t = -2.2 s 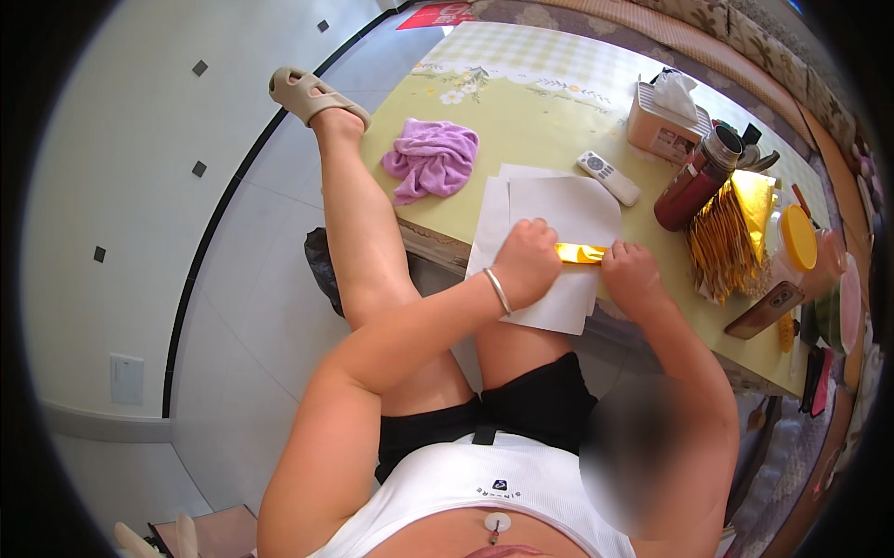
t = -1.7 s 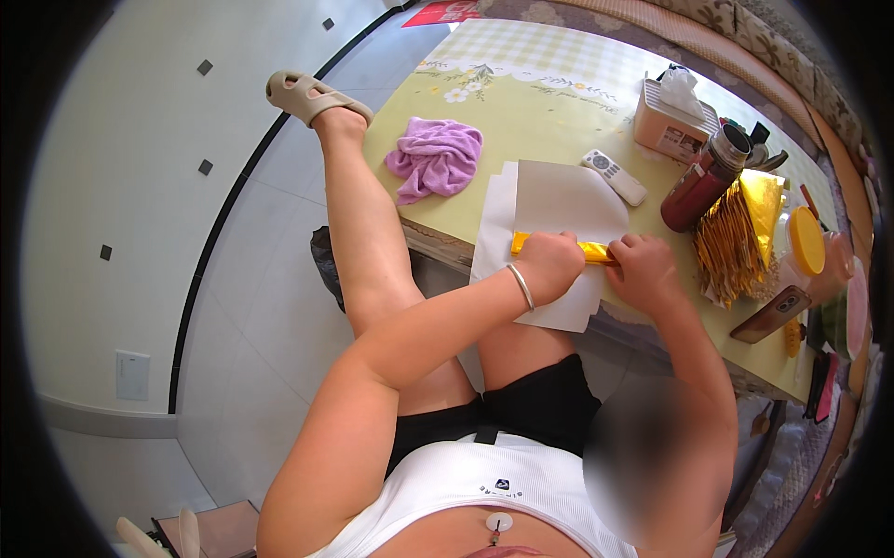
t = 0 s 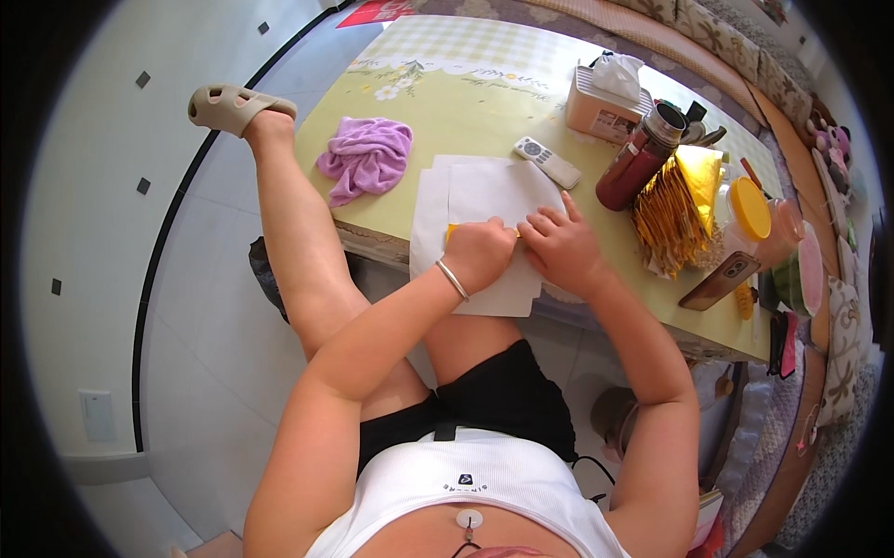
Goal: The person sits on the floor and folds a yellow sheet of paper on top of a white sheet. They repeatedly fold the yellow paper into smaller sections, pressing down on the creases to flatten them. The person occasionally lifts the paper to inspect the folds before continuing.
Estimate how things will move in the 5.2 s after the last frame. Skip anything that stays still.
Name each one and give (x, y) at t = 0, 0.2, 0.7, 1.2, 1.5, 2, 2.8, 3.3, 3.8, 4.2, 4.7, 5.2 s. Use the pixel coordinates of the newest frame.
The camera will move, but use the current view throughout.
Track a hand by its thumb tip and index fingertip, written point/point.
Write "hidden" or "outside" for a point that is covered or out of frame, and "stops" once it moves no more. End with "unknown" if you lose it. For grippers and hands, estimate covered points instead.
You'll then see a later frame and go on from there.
gold foil paper sheet with white back: (503, 218) (498, 216) (499, 262) (510, 244) (501, 241) (505, 230) (500, 231) (501, 235) (500, 222) (481, 205) stops
left hand: (504, 243)/(498, 245) (493, 240)/(490, 243) (449, 232)/(472, 234) (480, 294)/(494, 265) (468, 269)/(472, 261) (469, 225)/(461, 212) (511, 298)/(515, 241) (469, 288)/(480, 231) (459, 243)/(456, 244) (496, 259)/(496, 251) (485, 255)/(491, 240) (488, 231)/(478, 235)
right hand: (536, 238)/(531, 227) (535, 243)/(528, 231) (548, 260)/(529, 236) (528, 280)/(526, 271) (523, 271)/(528, 265) (542, 230)/(554, 230) (550, 231)/(561, 221) (545, 281)/(548, 244) (549, 259)/(547, 249) (526, 247)/(526, 246) (521, 257)/(523, 248) (522, 231)/(531, 236)

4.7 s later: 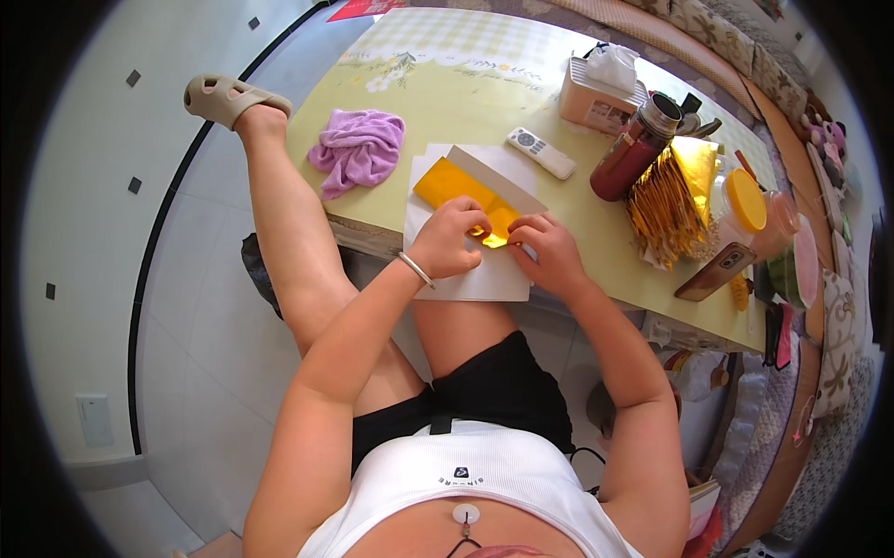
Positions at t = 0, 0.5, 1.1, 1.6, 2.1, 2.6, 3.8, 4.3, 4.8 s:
gold foil paper sheet with white back: (478, 194) (474, 190) (469, 190) (472, 200) (477, 221) (480, 221) (476, 225) (475, 228) (483, 232)
left hand: (478, 246)/(485, 231) (482, 222)/(471, 227) (480, 223)/(469, 229) (444, 234)/(450, 220) (452, 253)/(458, 243) (439, 239)/(439, 233) (436, 227)/(425, 227) (466, 273)/(460, 237) (479, 245)/(458, 234)
right hand: (515, 248)/(517, 239) (516, 222)/(525, 227) (496, 246)/(504, 210) (475, 281)/(477, 233) (493, 251)/(492, 240) (476, 254)/(490, 236) (478, 246)/(469, 220) (490, 238)/(483, 207) (505, 241)/(507, 226)

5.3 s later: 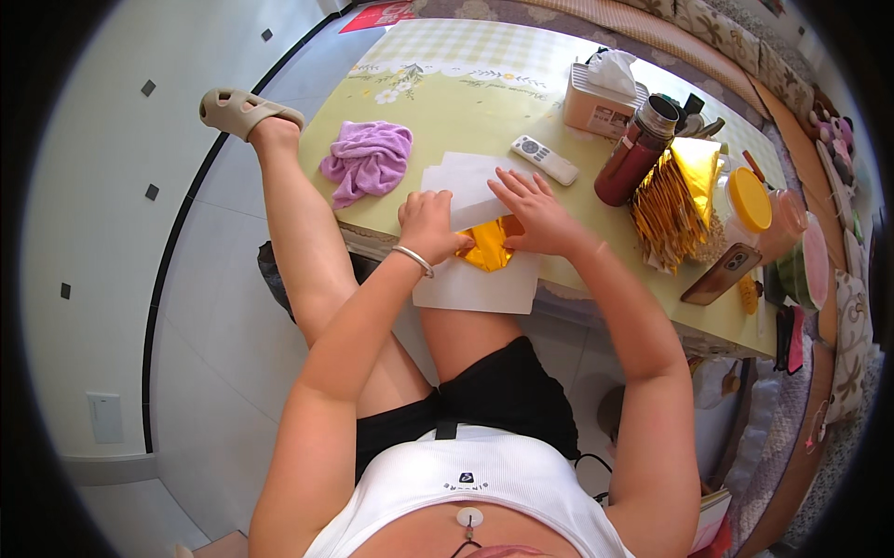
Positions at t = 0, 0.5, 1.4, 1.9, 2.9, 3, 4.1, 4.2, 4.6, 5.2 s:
gold foil paper sheet with white back: (485, 237) (494, 244) (469, 204) (479, 198) (525, 276) (528, 277) (635, 253) (671, 204) (684, 149) (694, 152)
gold foil paper sheet with white back: (481, 276) (481, 276) (481, 276) (481, 276) (481, 276) (481, 276) (481, 276) (481, 276) (472, 259) (470, 267)
left hand: (464, 236)/(453, 210) (461, 260)/(461, 235) (427, 222)/(423, 221) (427, 222)/(424, 219) (447, 292)/(452, 283) (453, 293)/(457, 283) (554, 314)/(551, 294) (523, 307)/(511, 275) (429, 297)/(406, 262) (420, 274)/(414, 263)
right hand: (507, 231)/(491, 190) (519, 252)/(509, 219) (517, 213)/(518, 207) (536, 202)/(535, 190) (589, 305)/(592, 281) (592, 308)/(598, 281) (634, 281)/(630, 277) (683, 234)/(682, 224) (704, 153)/(720, 143) (516, 314)/(491, 297)

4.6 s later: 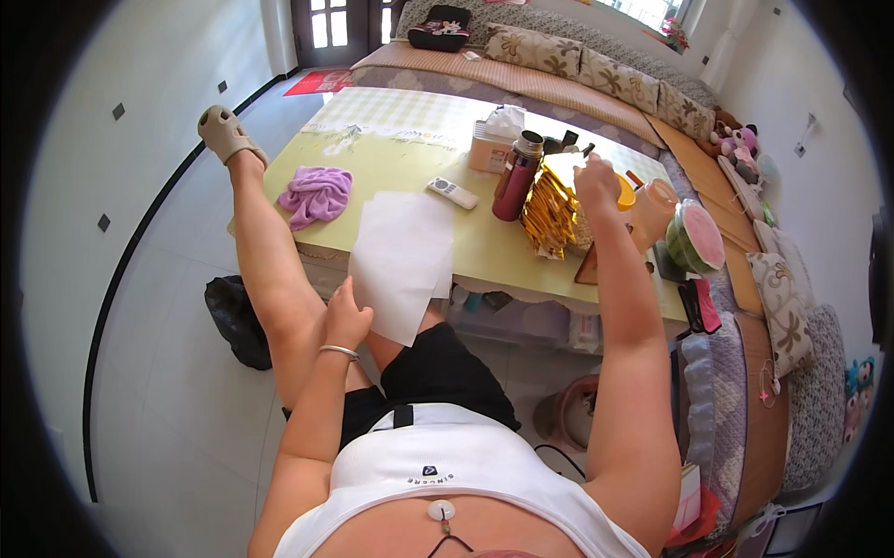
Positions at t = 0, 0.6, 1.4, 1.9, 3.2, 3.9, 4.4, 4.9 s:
gold foil paper sheet with white back: (402, 265) (402, 268) (424, 239) (425, 243) (432, 240) (435, 235) (432, 239) (434, 245)
left hand: (368, 303)/(349, 276) (359, 288)/(354, 281) (379, 266)/(385, 236) (387, 251)/(378, 256) (393, 234)/(383, 215) (399, 232)/(397, 230) (395, 229)/(393, 235) (395, 236)/(391, 238)
right hand: (578, 168)/(592, 159) (440, 307)/(419, 292) (458, 267)/(451, 254) (462, 257)/(473, 263) (475, 247)/(477, 237) (472, 236)/(473, 234) (471, 240)/(472, 247) (473, 247)/(476, 253)

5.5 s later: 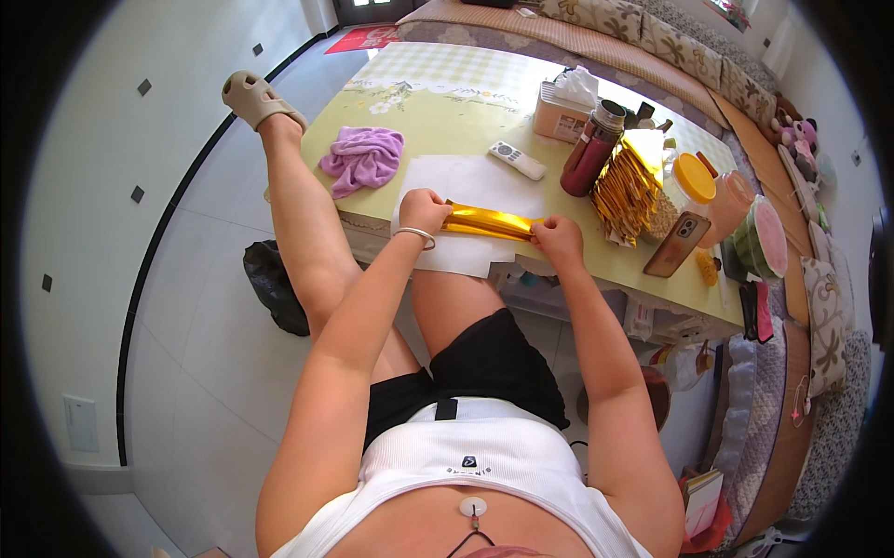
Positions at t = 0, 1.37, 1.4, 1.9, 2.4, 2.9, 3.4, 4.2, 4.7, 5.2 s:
left hand: (447, 209)/(442, 211) (443, 215)/(444, 217) (443, 215)/(444, 217) (446, 226)/(439, 231) (443, 233)/(434, 231) (470, 243)/(489, 234) (422, 243)/(446, 226) (443, 239)/(441, 239) (482, 232)/(480, 233) (463, 217)/(471, 214)
right hand: (535, 225)/(537, 232) (531, 224)/(541, 232) (531, 224)/(541, 231) (531, 228)/(540, 231) (531, 229)/(538, 232) (523, 233)/(529, 214) (531, 252)/(534, 229) (521, 247)/(530, 238) (527, 239)/(530, 239) (521, 247)/(532, 209)

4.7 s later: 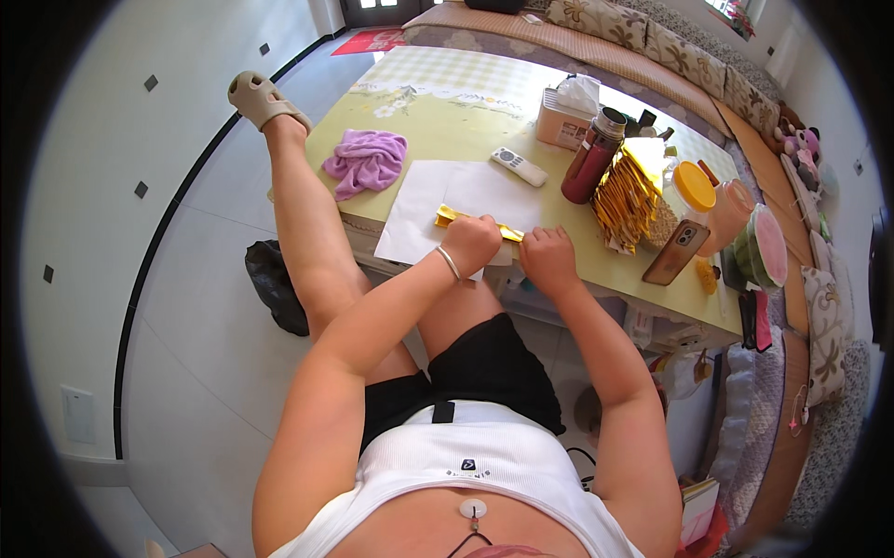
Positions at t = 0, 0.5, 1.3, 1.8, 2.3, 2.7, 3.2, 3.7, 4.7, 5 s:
gold foil paper sheet with white back: (486, 215) (487, 218) (486, 221) (475, 227) (473, 227) (470, 225) (471, 228) (473, 227) (473, 225) (471, 218)
left hand: (483, 237)/(481, 238) (465, 222)/(472, 219) (453, 243)/(469, 242) (444, 258)/(451, 249) (435, 229)/(426, 224) (484, 265)/(475, 224) (488, 273)/(470, 225) (489, 284)/(476, 228) (473, 246)/(470, 247) (454, 234)/(456, 236)
right hand: (528, 245)/(530, 245) (521, 253)/(533, 215) (514, 262)/(512, 257) (504, 256)/(504, 251) (504, 224)/(514, 227) (501, 220)/(512, 223) (511, 215)/(519, 219) (478, 259)/(485, 221) (515, 250)/(518, 243) (506, 253)/(507, 244)

